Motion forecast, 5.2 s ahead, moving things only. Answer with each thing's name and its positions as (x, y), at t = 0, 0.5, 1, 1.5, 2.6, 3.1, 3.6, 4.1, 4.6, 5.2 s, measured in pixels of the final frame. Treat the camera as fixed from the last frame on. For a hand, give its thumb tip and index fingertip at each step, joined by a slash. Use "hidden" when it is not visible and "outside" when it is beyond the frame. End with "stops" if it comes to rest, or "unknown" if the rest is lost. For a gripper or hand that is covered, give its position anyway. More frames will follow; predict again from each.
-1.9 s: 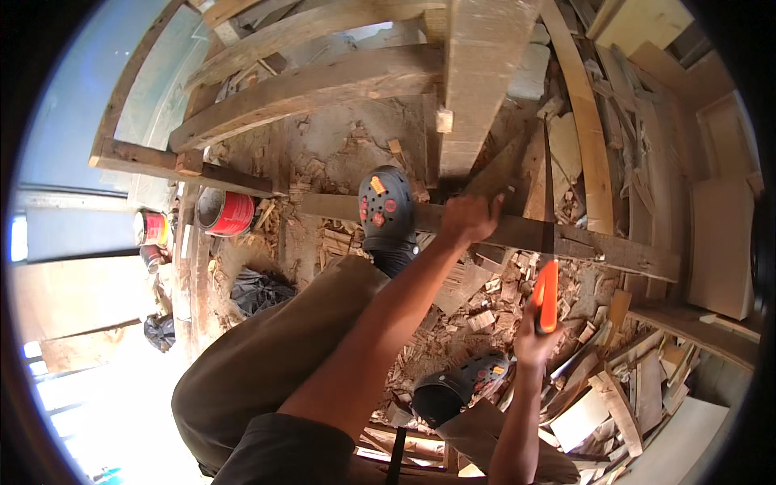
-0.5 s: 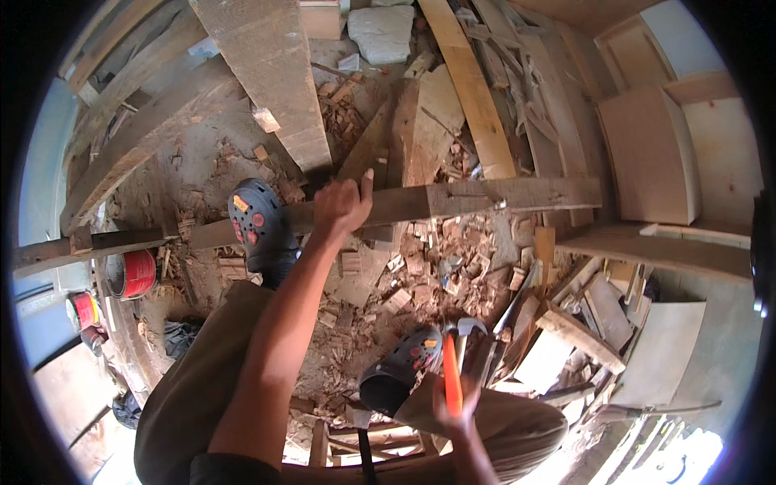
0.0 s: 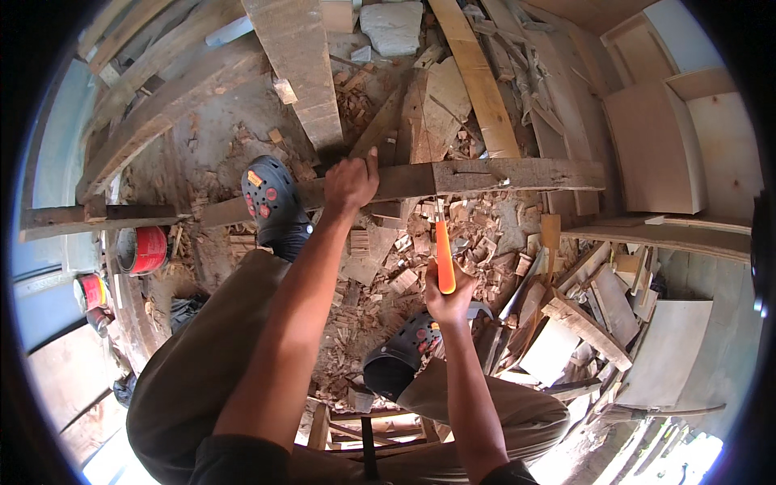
hand saw with orange handle: (440, 222) (445, 243) (445, 260) (451, 253) (446, 342) (455, 248) (456, 212) (449, 285) (443, 364) (446, 331)
long weathered wooden beam with one dark painted side: (406, 182) (401, 195) (402, 191) (410, 191) (426, 192) (416, 195) (414, 194) (412, 194) (422, 195) (425, 209)
left hand: (375, 153)/(361, 177) (377, 171)/(367, 169) (402, 207)/(371, 178) (418, 163)/(404, 180) (413, 165)/(404, 182) (419, 172)/(411, 186) (417, 175)/(409, 189) (410, 173)/(404, 186) (410, 167)/(403, 182) (414, 183)/(409, 185)
right hand: (429, 273)/(433, 268) (430, 294)/(431, 293) (430, 309)/(434, 309) (434, 307)/(436, 310) (429, 385)/(432, 374) (445, 294)/(439, 306) (442, 265)/(443, 288) (435, 336)/(433, 344) (424, 398)/(435, 379) (431, 375)/(433, 378)

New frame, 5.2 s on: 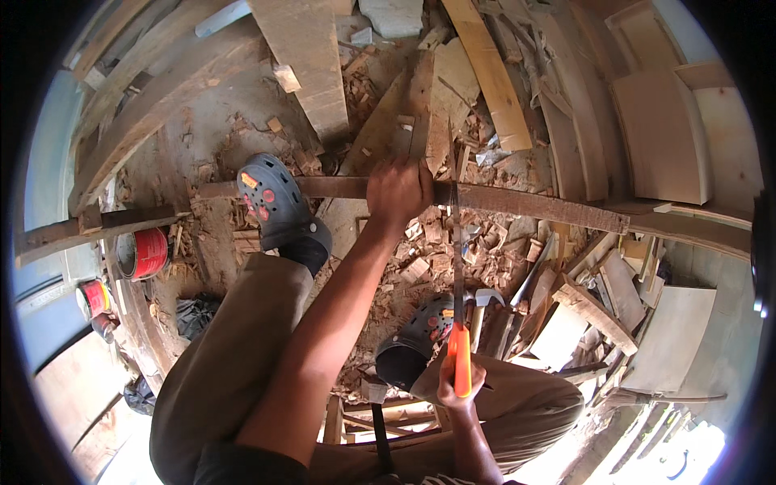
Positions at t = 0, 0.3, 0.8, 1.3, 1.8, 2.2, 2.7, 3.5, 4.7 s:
hand saw with orange handle: (460, 318) (471, 312) (473, 297) (480, 300) (471, 304) (465, 301) (473, 303) (472, 225) (470, 184)
long weathered wooden beam with one dark painted side: (434, 193) (431, 179) (406, 172) (402, 153) (416, 171) (422, 171) (436, 180) (435, 183) (442, 183)
left hand: (421, 166)/(416, 168) (429, 154)/(412, 166) (417, 183)/(392, 154) (433, 168)/(413, 129) (418, 195)/(396, 153) (421, 195)/(402, 151) (438, 175)/(423, 163) (429, 159)/(421, 162) (428, 161)/(420, 166)
right hand: (446, 363)/(448, 366) (454, 364)/(455, 364) (458, 351)/(453, 351) (460, 349)/(456, 347) (455, 352)/(454, 348) (450, 354)/(454, 347) (456, 350)/(461, 346) (461, 290)/(470, 289) (457, 254)/(467, 253)

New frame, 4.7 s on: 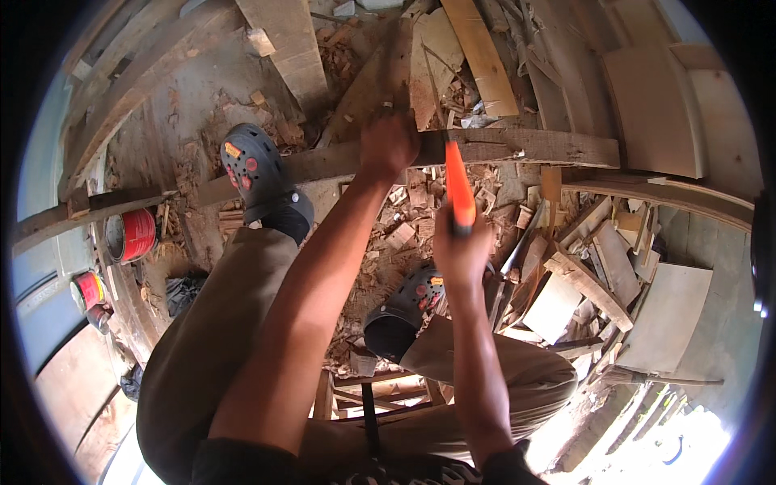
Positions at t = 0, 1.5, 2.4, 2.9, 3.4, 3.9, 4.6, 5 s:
hand saw with orange handle: (451, 145) (477, 252) (460, 172) (451, 204) (455, 276) (460, 321) (454, 209) (488, 292)
left hand: (409, 127)/(402, 133) (413, 117)/(403, 114) (413, 117)/(404, 126) (399, 112)/(392, 122) (399, 113)/(391, 124) (397, 103)/(389, 121) (400, 103)/(387, 114) (421, 156)/(411, 113)
right hand: (439, 217)/(450, 217) (472, 313)/(477, 305) (451, 227)/(456, 235) (440, 265)/(445, 281) (444, 331)/(447, 333) (448, 358)/(456, 334) (439, 269)/(443, 262) (471, 340)/(474, 342)

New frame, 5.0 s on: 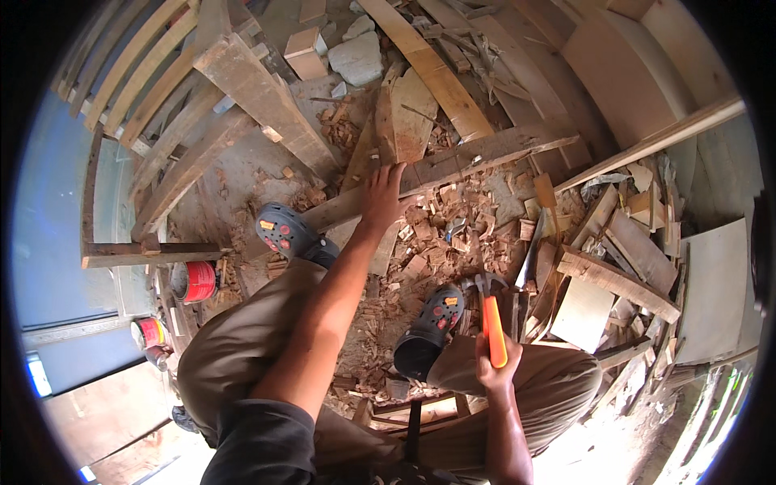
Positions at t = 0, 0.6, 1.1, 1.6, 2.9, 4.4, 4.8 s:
hand saw with orange handle: (489, 296) (400, 305) (374, 285) (406, 300) (358, 293) (314, 151) (319, 150)
long weathered wooden beam with one dark painted side: (412, 178) (395, 164) (405, 182) (408, 181) (413, 182) (417, 183) (423, 183)
left hand: (419, 195)/(402, 162) (408, 173)/(395, 158) (424, 191)/(403, 159) (428, 193)/(410, 162) (424, 194)/(412, 172) (421, 195)/(411, 181) (431, 194)/(411, 183)
right hand: (479, 343)/(483, 345) (462, 343)/(466, 339) (462, 334)/(464, 332) (467, 333)/(469, 335) (453, 328)/(456, 328) (432, 262)/(436, 273) (438, 260)/(441, 272)

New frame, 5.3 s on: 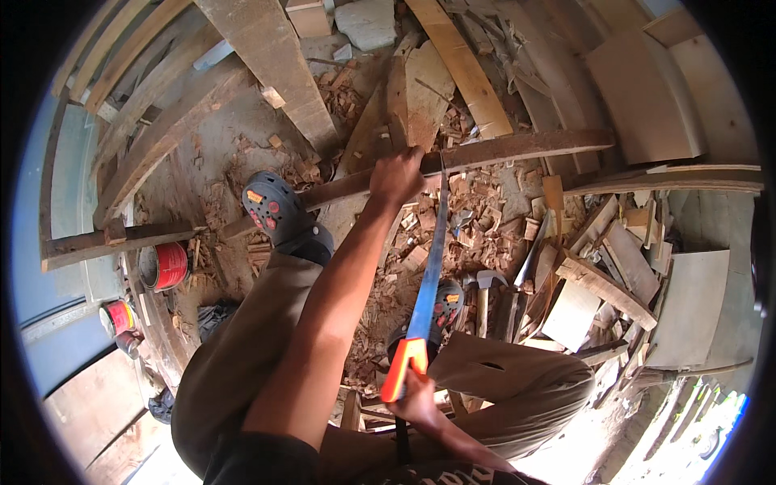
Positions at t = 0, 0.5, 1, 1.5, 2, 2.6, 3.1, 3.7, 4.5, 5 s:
hand saw with orange handle: (420, 325) (528, 399) (514, 429) (507, 417) (511, 405) (571, 332) (533, 367) stops
long weathered wooden beam with one dark painted side: (422, 164) (425, 161) (418, 163) (428, 171) (429, 171) (456, 121) outside hidden (151, 313) (318, 446)
claw hammer with wooden handle: (483, 301) (483, 301) (483, 301) (483, 301) (483, 301) (483, 301) (479, 275) (476, 289) (425, 468) outside
left hand: (423, 168)/(416, 158) (434, 177)/(415, 153) (429, 184)/(417, 147) (427, 194)/(419, 148) (429, 195)/(423, 146) (436, 160)/(411, 104) (358, 150)/(159, 58) (137, 472)/(53, 376) (244, 386)/(207, 340) outside/(277, 371)
right hand: (389, 392)/(396, 368) (484, 420)/(490, 424) (475, 415)/(484, 409) (478, 408)/(484, 402) (485, 412)/(492, 407) (494, 293)/(514, 283) (466, 283)/(472, 271) (467, 307)/(464, 291) outside/(428, 469) outside

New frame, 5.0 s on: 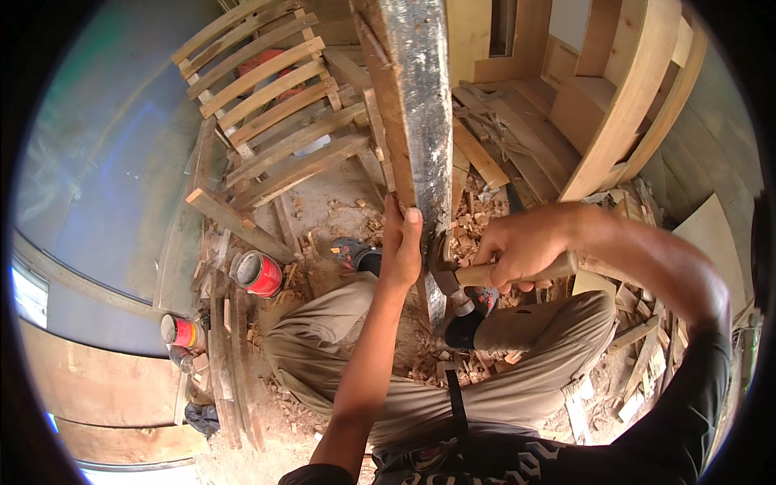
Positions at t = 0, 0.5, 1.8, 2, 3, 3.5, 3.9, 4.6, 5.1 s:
long weathered wooden beam with one dark painted side: (427, 170) (419, 172) (391, 186) (395, 186) (406, 167) (394, 166) (398, 165) (458, 156) (481, 177)
claw hammer with wooden handle: (479, 275) (477, 261) (473, 324) (473, 296) (484, 247) (470, 230) (486, 243) (522, 246) (517, 284)
left hand: (411, 206)/(408, 184) (403, 200)/(412, 183) (345, 189)/(408, 181) (345, 190)/(409, 183) (377, 223)/(433, 190) (369, 226)/(430, 199) (368, 207)/(401, 190) (444, 210)/(451, 214) (462, 215)/(478, 199)
right hand: (502, 283)/(501, 285) (497, 284)/(477, 261) (489, 335)/(478, 332) (486, 311)/(483, 310) (503, 273)/(492, 237) (490, 262)/(474, 222) (501, 273)/(491, 246) (552, 255)/(547, 259) (530, 321)/(544, 306)

